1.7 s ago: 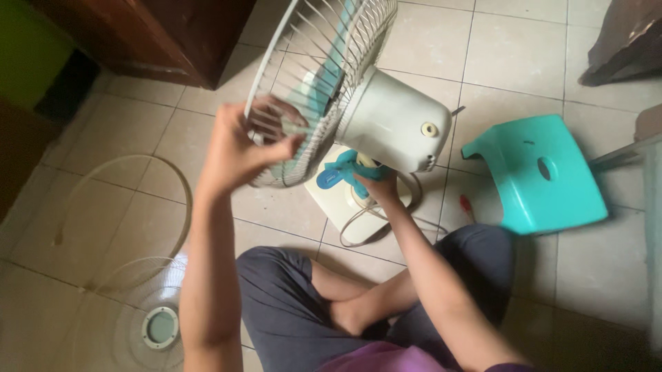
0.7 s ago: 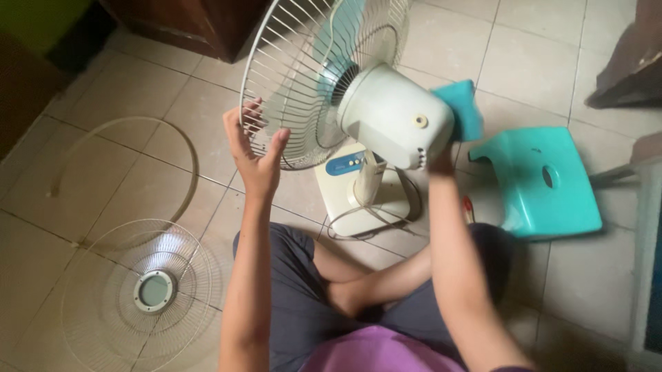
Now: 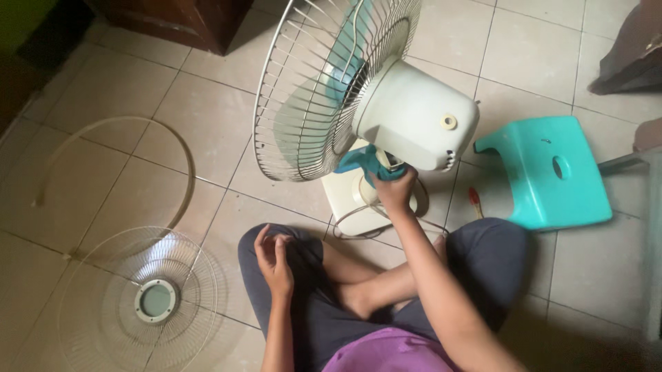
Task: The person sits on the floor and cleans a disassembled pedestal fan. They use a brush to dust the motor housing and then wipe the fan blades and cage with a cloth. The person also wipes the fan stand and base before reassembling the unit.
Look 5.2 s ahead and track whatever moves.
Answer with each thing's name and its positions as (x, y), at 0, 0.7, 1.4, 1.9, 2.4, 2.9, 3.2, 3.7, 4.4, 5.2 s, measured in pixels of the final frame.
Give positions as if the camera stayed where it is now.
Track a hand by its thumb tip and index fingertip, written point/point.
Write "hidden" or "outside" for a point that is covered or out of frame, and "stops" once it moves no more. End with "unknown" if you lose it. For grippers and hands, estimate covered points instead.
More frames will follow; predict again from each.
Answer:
white pedestal fan with blue blades: (374, 116) (374, 116) (373, 103) (360, 104) (356, 91) (358, 115) (359, 120) (363, 113) (369, 110) (386, 105)
teal cleaning cloth: (367, 163) (366, 166) (378, 149) (378, 157) (366, 188) (380, 186) (390, 184) (414, 181) (435, 187) (429, 150)
left hand: (282, 238)/(271, 224) (372, 204)/(349, 174) (381, 147)/(389, 150) (379, 157)/(381, 147) (369, 192)/(362, 183) (402, 169)/(361, 146) (408, 171)/(361, 145) (383, 149)/(371, 140) (379, 145)/(381, 147) (381, 159)/(380, 141)
right hand: (371, 166)/(395, 154) (390, 159)/(389, 152) (389, 149)/(400, 148) (381, 162)/(383, 154) (383, 190)/(386, 177) (391, 155)/(379, 148) (397, 160)/(383, 151) (456, 163)/(434, 142) (464, 171)/(459, 151) (379, 135)/(453, 136)

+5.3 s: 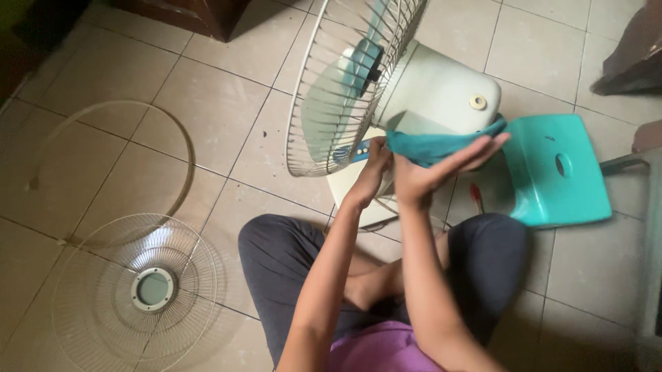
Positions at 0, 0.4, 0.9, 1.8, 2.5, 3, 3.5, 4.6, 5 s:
white pedestal fan with blue blades: (395, 101) (388, 100) (390, 95) (405, 96) (396, 88) (398, 88) (394, 88) (390, 91) (390, 97)
teal cleaning cloth: (440, 147) (500, 149) (440, 69) (475, 141) (404, 75) (389, 40) (343, 152) (338, 148) (358, 86)
left hand: (387, 148)/(391, 139) (401, 164)/(380, 147) (462, 119)/(462, 84) (455, 122)/(461, 94) (383, 182)/(361, 165) (282, 82)/(271, 74) (256, 90)/(279, 118) (250, 96)/(277, 107) (247, 96)/(276, 109)
right hand: (403, 129)/(489, 137) (493, 148)/(509, 134) (469, 70)/(442, 65) (472, 128)/(469, 120) (382, 103)/(391, 58) (399, 59)/(435, 7) (342, 151)/(339, 130) (336, 164)/(323, 158) (340, 103)/(363, 67)

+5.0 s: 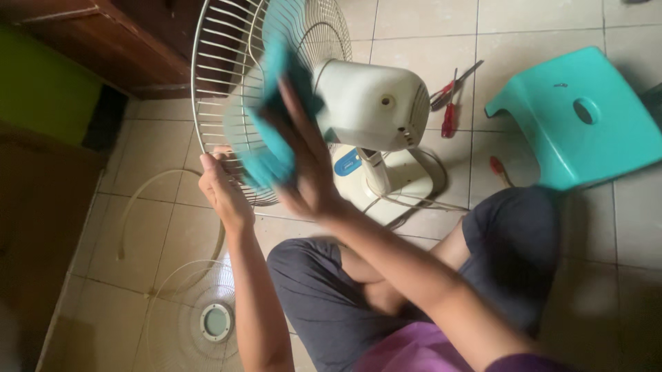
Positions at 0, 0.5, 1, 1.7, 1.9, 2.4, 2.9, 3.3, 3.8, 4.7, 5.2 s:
white pedestal fan with blue blades: (333, 112) (334, 109) (332, 104) (333, 121) (330, 122) (328, 114) (326, 120) (321, 120) (323, 135) (323, 107) (340, 120)
teal cleaning cloth: (274, 124) (331, 178) (320, 180) (208, 86) outside (240, 105) (345, 39) (386, 68) outside (337, 181) (376, 178)
left hand: (203, 159)/(237, 158) (214, 157)/(250, 169) (213, 160)/(248, 166) (215, 175)/(247, 187) (213, 178)/(242, 183) (199, 176)/(225, 171) (201, 187)/(227, 180) (192, 183)/(224, 181) (193, 197)/(220, 189) (197, 155)/(224, 159) (213, 178)/(236, 187)
right hand: (264, 144)/(270, 108) (323, 184)/(323, 169) (332, 160)/(321, 157) (217, 123)/(200, 130) outside (269, 108)/(251, 141) (348, 80)/(331, 75) (390, 58)/(372, 46) outside/(312, 5) (391, 136)/(389, 137) (431, 182)/(427, 179)

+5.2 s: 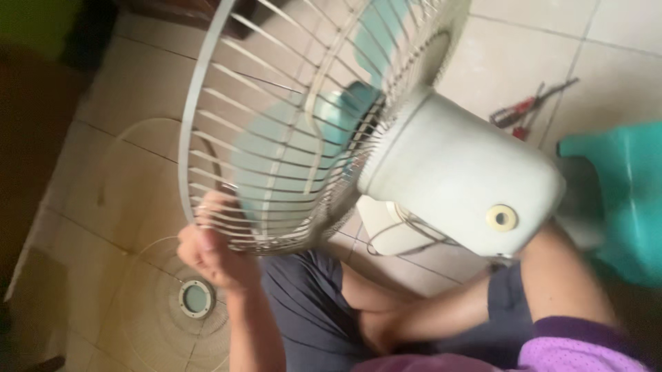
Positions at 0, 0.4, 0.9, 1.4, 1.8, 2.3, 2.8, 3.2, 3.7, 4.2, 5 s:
teal cleaning cloth: (402, 187) (445, 195) (508, 206) (415, 228) (357, 161) (446, 249) (435, 224) (427, 207) (388, 163) (519, 186) (455, 183)
left hand: (205, 234)/(237, 231) (245, 266)/(223, 248) (429, 233)/(384, 207) (405, 273)/(394, 262) (409, 306)/(400, 297) (393, 297)/(387, 295) (371, 267)/(375, 263) (370, 262)/(376, 266) (364, 264)/(368, 270) (366, 259)/(372, 265) (387, 216)/(387, 204)
right hand: (464, 202)/(459, 196) (463, 214)/(454, 207) (492, 179)/(491, 171) (410, 247)/(401, 229) (353, 169)/(359, 146) (454, 234)/(448, 221) (434, 179)/(435, 170) (423, 210)/(424, 205) (395, 158)/(399, 152) (544, 191)/(532, 188) (421, 200)/(424, 185)

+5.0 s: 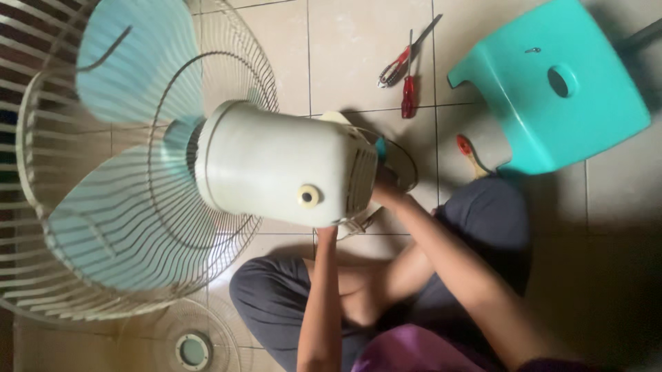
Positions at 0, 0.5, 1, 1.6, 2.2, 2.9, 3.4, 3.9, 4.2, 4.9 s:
teal cleaning cloth: (381, 150) (310, 117) (381, 212) (294, 125) (395, 213) hidden hidden hidden hidden hidden
left hand: (330, 203)/(328, 191) (340, 209)/(338, 200) (344, 200)/(339, 190) (339, 228)/(334, 218) (331, 196)/(316, 188) (347, 200)/(331, 189) (343, 196)/(330, 188) (339, 197)/(327, 186) (344, 197)/(335, 195) (342, 201)/(326, 195)
right hand: (355, 177)/(355, 162) (310, 116)/(311, 112) (380, 196)/(362, 189) (290, 148)/(273, 144) (411, 198)/(407, 200) (316, 128)/(313, 124) (364, 151)/(362, 144) (364, 135)/(367, 117) (360, 144)/(365, 127) (378, 144)/(384, 129)

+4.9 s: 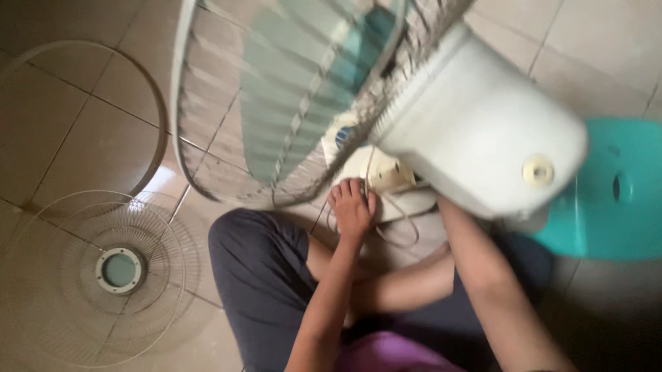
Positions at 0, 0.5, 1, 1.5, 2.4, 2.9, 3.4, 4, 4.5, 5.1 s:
white pedestal fan with blue blades: (409, 119) (409, 119) (386, 70) (296, 182) (253, 289) (252, 287) (239, 277) (277, 279) (294, 274) (330, 261)
teal cleaning cloth: hidden (414, 230) (423, 223) (518, 248) (534, 321) (365, 170) (383, 194) (392, 165) (369, 168) (391, 154)
left hand: (372, 191)/(358, 177) (363, 182)/(361, 173) (421, 146)/(397, 124) (331, 178)/(323, 161) (253, 286)/(247, 275) (265, 299)/(257, 283) (257, 290)/(251, 273) (253, 298)/(247, 284) (238, 289)/(237, 282) (309, 275)/(287, 254)
right hand: (416, 156)/(427, 145) (415, 213)/(431, 193) (429, 205)/(423, 195) (493, 234)/(531, 218) (503, 316)/(540, 273) (351, 188)/(350, 178) (377, 205)/(370, 198) (355, 165)/(354, 179) (345, 141)/(331, 146) (404, 171)/(377, 157)

